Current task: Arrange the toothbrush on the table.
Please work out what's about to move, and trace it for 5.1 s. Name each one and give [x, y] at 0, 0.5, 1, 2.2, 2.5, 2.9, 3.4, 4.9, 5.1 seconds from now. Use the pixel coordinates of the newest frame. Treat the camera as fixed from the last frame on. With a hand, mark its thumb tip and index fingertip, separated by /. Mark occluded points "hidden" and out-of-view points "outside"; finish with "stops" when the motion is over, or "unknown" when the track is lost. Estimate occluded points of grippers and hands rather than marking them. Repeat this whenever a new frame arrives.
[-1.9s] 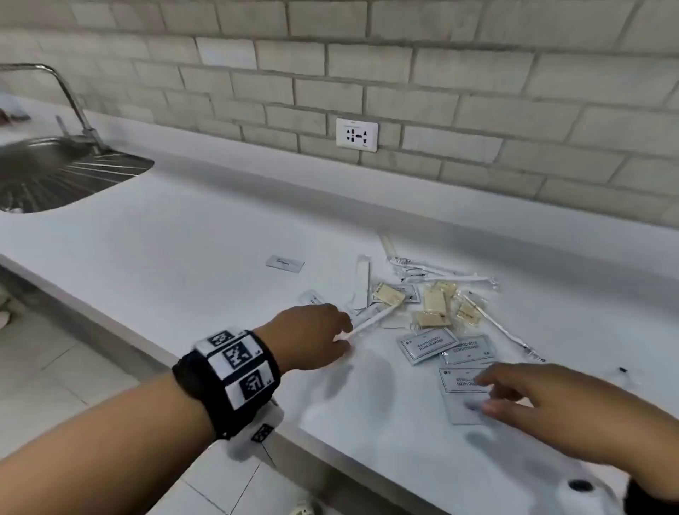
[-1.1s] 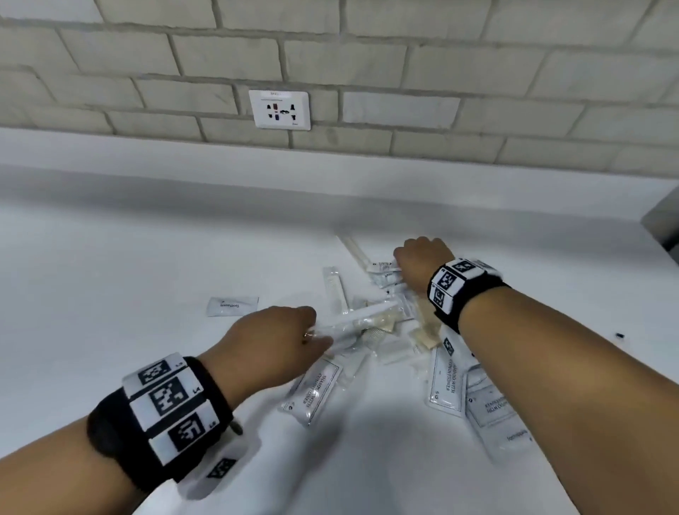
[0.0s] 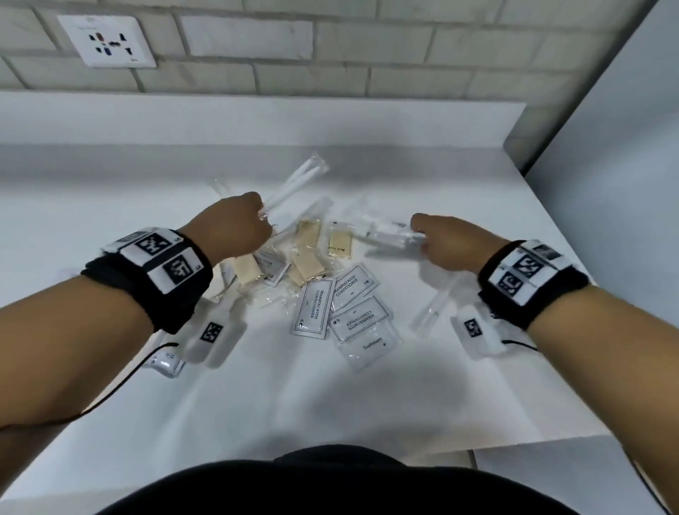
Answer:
wrapped white toothbrush: [294, 185] [254, 232] [143, 223] [128, 159] [111, 123] [91, 115] [83, 170] [17, 155] [17, 155]
wrapped white toothbrush: hidden hidden hidden [139, 174] [139, 174] [139, 174] [157, 187] [110, 127] [129, 133]
wrapped white toothbrush: [384, 230] [400, 254] [222, 214] [203, 144] [213, 151] [226, 159] [242, 169] stops
left hand: [264, 220]/[258, 218] [240, 252]/[220, 261] [126, 254]/[109, 258] [140, 183]/[132, 179] [115, 151]/[116, 139] [98, 122]/[101, 116] [117, 163]/[113, 162] [60, 118]/[72, 135] [57, 124]/[81, 149]
right hand: [427, 243]/[417, 242] [422, 275]/[440, 267] [239, 224]/[237, 211] [193, 184]/[196, 175] [192, 159]/[194, 131] [168, 156]/[181, 167] [164, 174]/[154, 164] [150, 131]/[150, 117] [156, 152]/[172, 167]

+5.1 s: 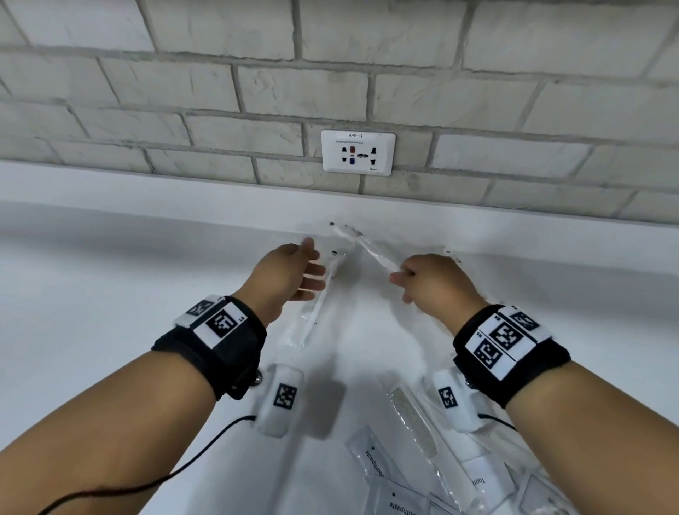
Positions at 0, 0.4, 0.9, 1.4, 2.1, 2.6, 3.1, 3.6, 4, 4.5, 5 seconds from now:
wrapped white toothbrush: [321, 295] [322, 297] [331, 286] [334, 270] stops
wrapped white toothbrush: [371, 251] [362, 302] [342, 286] [349, 271] stops
wrapped white toothbrush: [463, 290] [463, 290] [463, 290] [437, 276] [396, 300] [401, 295] [381, 268] stops
wrapped white toothbrush: [471, 288] [471, 288] [471, 288] [432, 281] [377, 271] [414, 257] [408, 251] [384, 285] stops
wrapped white toothbrush: [485, 284] [485, 284] [485, 284] [485, 284] [485, 284] [485, 284] [485, 284] [485, 284] [479, 279] [427, 286] [421, 271]
left hand: [312, 239]/[321, 261] [312, 321]/[317, 302] [325, 312]/[330, 286] [351, 315]/[356, 286] [348, 318]/[357, 286] [347, 319]/[355, 286] [353, 313]/[360, 278] [364, 320]/[372, 281] [383, 320]/[388, 280] [385, 324]/[390, 292] [385, 325]/[388, 295]
right hand: [393, 273]/[403, 288] [371, 294]/[365, 284] [333, 320]/[343, 288] [461, 286]/[457, 285] [383, 301]/[408, 299] [408, 296]/[407, 286] [411, 267]/[410, 269] [389, 309]/[400, 313] [498, 304]/[504, 289] [451, 278]/[453, 283] [425, 279]/[435, 292]

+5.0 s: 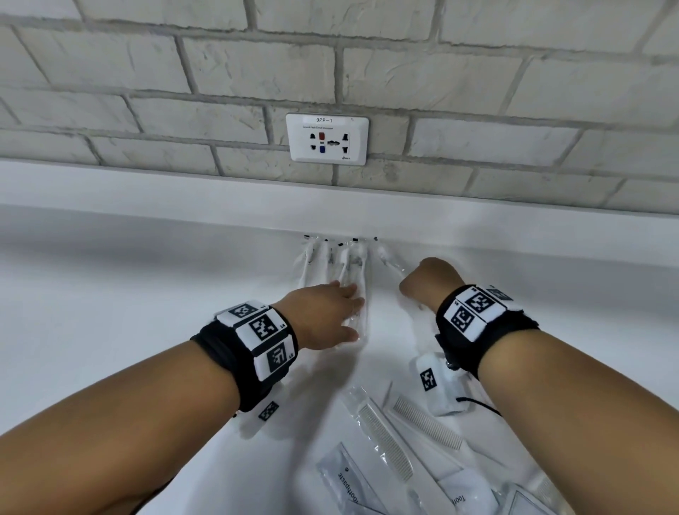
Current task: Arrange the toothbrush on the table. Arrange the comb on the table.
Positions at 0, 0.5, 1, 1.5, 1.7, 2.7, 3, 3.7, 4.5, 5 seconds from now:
wrapped white toothbrush: [343, 273] [343, 273] [343, 273] [333, 285] stops
wrapped white toothbrush: [397, 271] [387, 295] [375, 290] [375, 289] [375, 288] [368, 278] stops
wrapped white comb: [393, 449] [393, 449] [393, 449] [393, 449] [393, 449] outside [527, 432] [564, 496] [584, 479] [598, 467]
wrapped white comb: [437, 430] [437, 430] [437, 430] [437, 430] [437, 430] outside outside outside outside outside
left hand: [360, 330]/[365, 296] [354, 321]/[359, 289] [323, 314]/[313, 275] [347, 338]/[343, 279] [344, 331]/[340, 276] [421, 496]/[422, 499] [484, 426]/[491, 412] outside/[516, 475] outside [583, 479]/[546, 458]
right hand: [404, 278]/[415, 292] [389, 304]/[383, 279] [370, 307]/[369, 270] [368, 308]/[371, 273] [367, 311]/[371, 274] [541, 490]/[541, 481] outside outside/[595, 509] outside outside

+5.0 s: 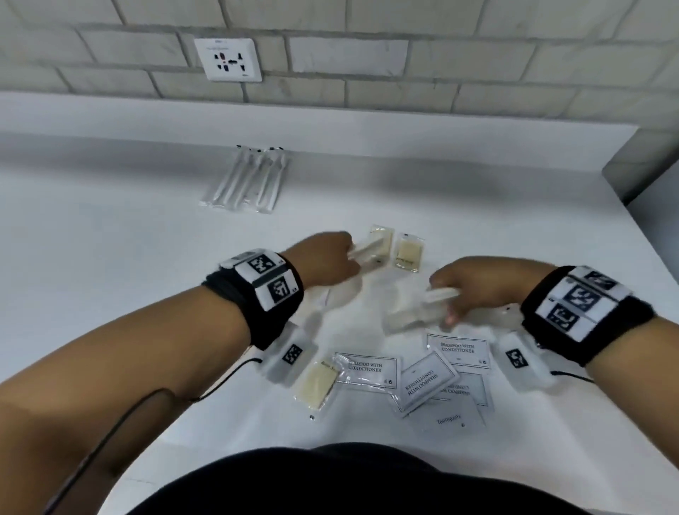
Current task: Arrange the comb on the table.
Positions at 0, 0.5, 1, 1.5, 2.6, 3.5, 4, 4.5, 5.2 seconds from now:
wrapped white comb: [364, 252] [339, 240] [322, 215] hidden [310, 194] [315, 181] [304, 186] [300, 187] [300, 180]
wrapped white comb: [426, 304] [366, 212] [382, 175] [344, 206] [356, 194] [344, 202] [321, 191] [316, 192] [315, 185]
left hand: [356, 261]/[343, 256] [339, 257]/[326, 258] [321, 187]/[308, 180] [309, 209]/[305, 214] [306, 215]/[304, 200] [322, 196]/[308, 190] [310, 213]/[315, 191] [306, 209]/[314, 192] [305, 202]/[312, 188]
right hand: [445, 328]/[445, 306] [384, 231]/[373, 233] [387, 181]/[397, 160] [339, 219]/[363, 191] [371, 222]/[381, 218] [344, 212]/[351, 199] [321, 210]/[329, 190] [324, 215]/[323, 188] [325, 205]/[325, 187]

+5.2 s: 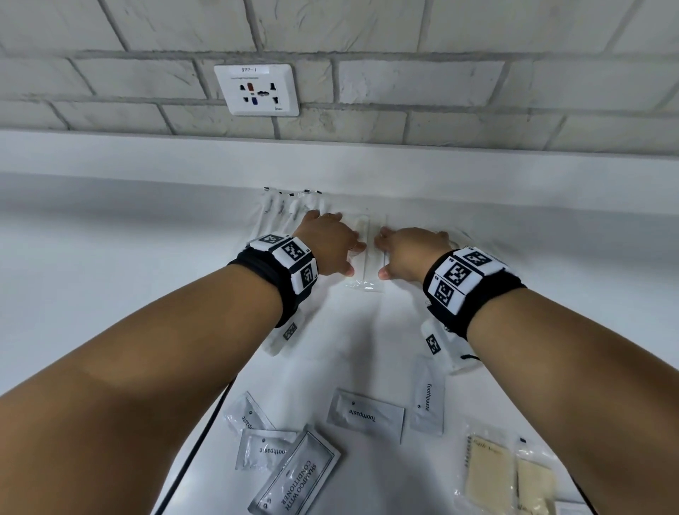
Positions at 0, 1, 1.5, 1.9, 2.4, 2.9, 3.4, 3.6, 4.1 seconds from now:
wrapped white comb: [358, 255] [364, 248] [385, 225] stops
wrapped white comb: hidden [437, 245] [416, 263] [416, 267] [421, 253] [397, 250] [398, 249] [398, 249] hidden
wrapped white comb: hidden hidden hidden hidden hidden hidden hidden [474, 248] [468, 208]
left hand: [356, 271]/[362, 247] [361, 267]/[373, 247] [360, 268]/[374, 249] [362, 267]/[374, 249] [373, 271]/[378, 252] [373, 272]/[377, 253] [373, 270]/[376, 256] [388, 266]/[394, 253] [383, 262]/[401, 258]
right hand: [381, 273]/[377, 244] [455, 268]/[463, 264] [406, 253]/[424, 252] [437, 282]/[411, 245] [414, 280]/[415, 253] [400, 271]/[395, 237] [449, 229]/[441, 211] [489, 247]/[506, 255] [483, 218]/[467, 199]

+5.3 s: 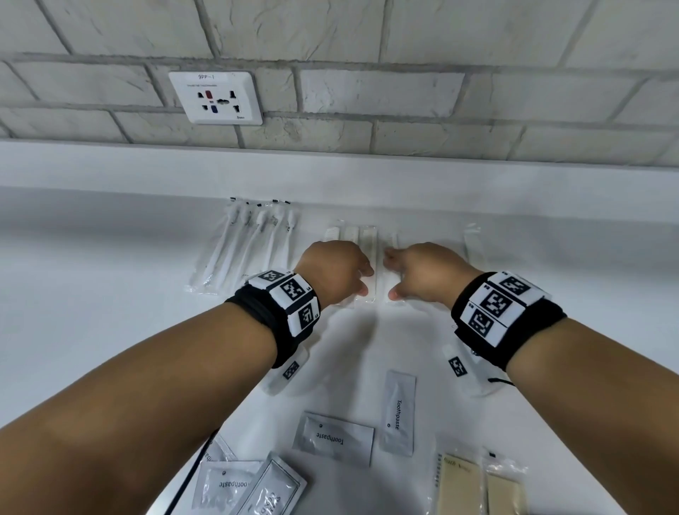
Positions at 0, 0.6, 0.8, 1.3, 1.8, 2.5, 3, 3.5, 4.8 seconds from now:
wrapped white comb: [368, 260] [368, 260] [368, 260] [368, 260] [368, 260] [368, 260] [388, 268] [396, 244] [331, 274]
wrapped white comb: [390, 263] [392, 264] [392, 264] [392, 264] [392, 264] [392, 262] [389, 266] [390, 261] [346, 265]
wrapped white comb: [474, 245] [478, 268] [465, 268] [444, 244] [411, 269] [412, 265] [411, 266] [412, 266] [368, 251]
left hand: [366, 286]/[370, 269] [397, 291]/[397, 271] [395, 291]/[393, 276] [394, 293]/[398, 271] [393, 290]/[397, 269] [398, 288]/[400, 268] [365, 270]/[369, 271] [389, 278]/[390, 275] [328, 268]/[326, 254]
right hand: [389, 295]/[383, 259] [499, 281]/[466, 255] [481, 272]/[457, 261] [462, 253]/[456, 231] [415, 288]/[418, 262] [415, 279]/[411, 251] [417, 276]/[416, 254] [415, 278]/[413, 255] [366, 279]/[346, 269]

